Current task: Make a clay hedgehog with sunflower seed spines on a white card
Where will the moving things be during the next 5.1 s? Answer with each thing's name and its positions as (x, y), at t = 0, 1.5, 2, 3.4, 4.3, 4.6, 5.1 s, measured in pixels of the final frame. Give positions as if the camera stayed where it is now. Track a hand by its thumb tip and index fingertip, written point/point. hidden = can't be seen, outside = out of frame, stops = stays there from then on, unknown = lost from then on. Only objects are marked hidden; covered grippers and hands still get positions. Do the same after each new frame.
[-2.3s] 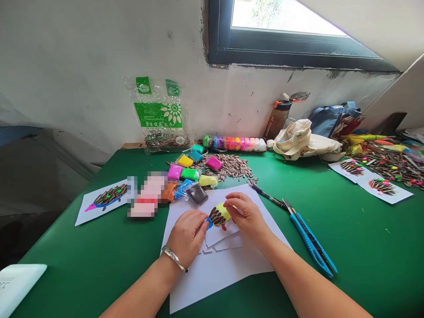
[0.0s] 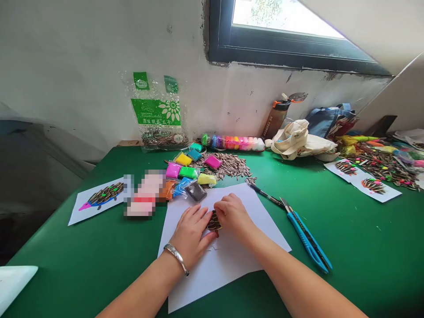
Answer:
right hand: (218, 208)/(217, 216) (224, 177)/(220, 181) (223, 182)/(220, 182) (221, 212)/(217, 215) (225, 210)/(222, 215) (222, 213)/(222, 219) (239, 190)/(234, 192)

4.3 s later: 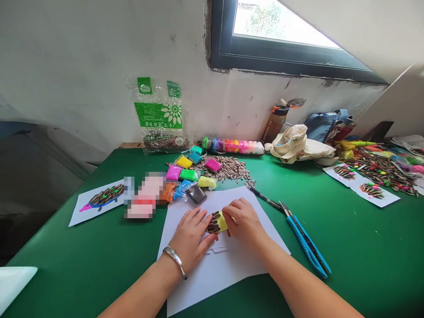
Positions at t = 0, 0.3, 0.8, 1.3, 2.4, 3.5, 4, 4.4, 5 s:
striped sunflower seed: hidden hidden hidden hidden (226, 214) (218, 217) stops
right hand: (225, 213)/(222, 218) (222, 215)/(222, 222) (238, 193)/(234, 195) (240, 180)/(236, 181) (231, 213)/(226, 214) (226, 218)/(219, 222) (224, 217)/(220, 221) (221, 217)/(218, 222) (226, 217)/(226, 226)

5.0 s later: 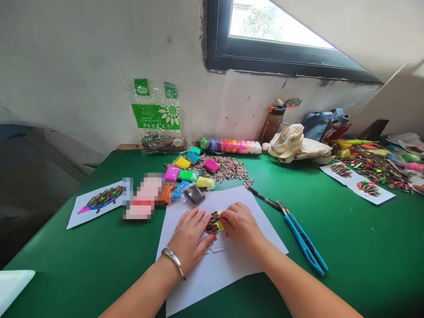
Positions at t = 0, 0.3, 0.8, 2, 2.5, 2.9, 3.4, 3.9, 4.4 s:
striped sunflower seed: hidden hidden hidden hidden (226, 211) (208, 225) (208, 226) (209, 225) (210, 221)
left hand: (212, 235)/(213, 216) (212, 235)/(214, 218) (212, 236)/(215, 219) (211, 237)/(214, 219) (213, 235)/(213, 214) (211, 231)/(218, 234) (208, 229)/(214, 228) (209, 229)/(215, 234) (206, 228)/(213, 232)
right hand: (224, 217)/(225, 226) (224, 218)/(224, 225) (222, 218)/(223, 225) (228, 185)/(225, 187) (229, 208)/(221, 208) (214, 224)/(205, 227) (216, 228)/(205, 231) (216, 228)/(206, 229) (219, 226)/(211, 228)

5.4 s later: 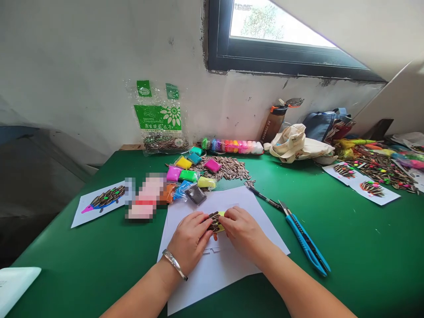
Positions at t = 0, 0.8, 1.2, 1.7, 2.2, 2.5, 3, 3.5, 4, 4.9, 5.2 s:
right hand: (222, 223)/(224, 228) (229, 221)/(230, 230) (225, 223)/(227, 230) (225, 222)/(227, 229) (232, 212)/(231, 220) (250, 185)/(249, 186) (256, 191)/(250, 187) (258, 185)/(255, 181) (239, 179)/(237, 181) (231, 212)/(232, 213) (233, 207)/(229, 212)

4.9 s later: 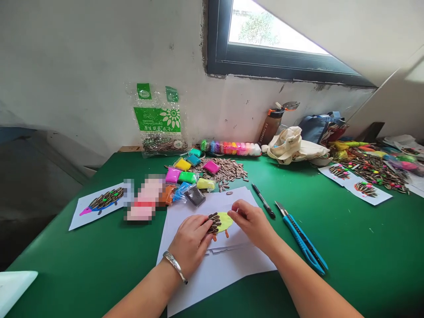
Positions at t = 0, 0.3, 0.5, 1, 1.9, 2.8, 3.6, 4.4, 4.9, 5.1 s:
striped sunflower seed: hidden hidden (235, 210) (225, 223) (220, 223) (220, 224) stops
right hand: (230, 213)/(231, 214) (232, 208)/(228, 213) (234, 211)/(230, 207) (230, 224)/(226, 227) (225, 222)/(223, 228) (229, 226)/(224, 232) stops

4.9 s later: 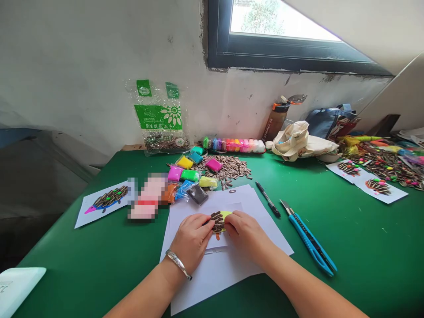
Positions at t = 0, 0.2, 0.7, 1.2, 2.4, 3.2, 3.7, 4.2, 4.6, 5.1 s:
striped sunflower seed: (232, 192) (232, 192) (232, 192) (232, 196) hidden hidden (226, 229) stops
right hand: (230, 224)/(228, 231) (229, 225)/(227, 231) (239, 195)/(234, 196) (238, 200)/(231, 201) (230, 228)/(228, 236) (232, 227)/(230, 237) (231, 229)/(229, 235) (229, 229)/(227, 234) (231, 229)/(230, 235) (235, 231)/(230, 233)

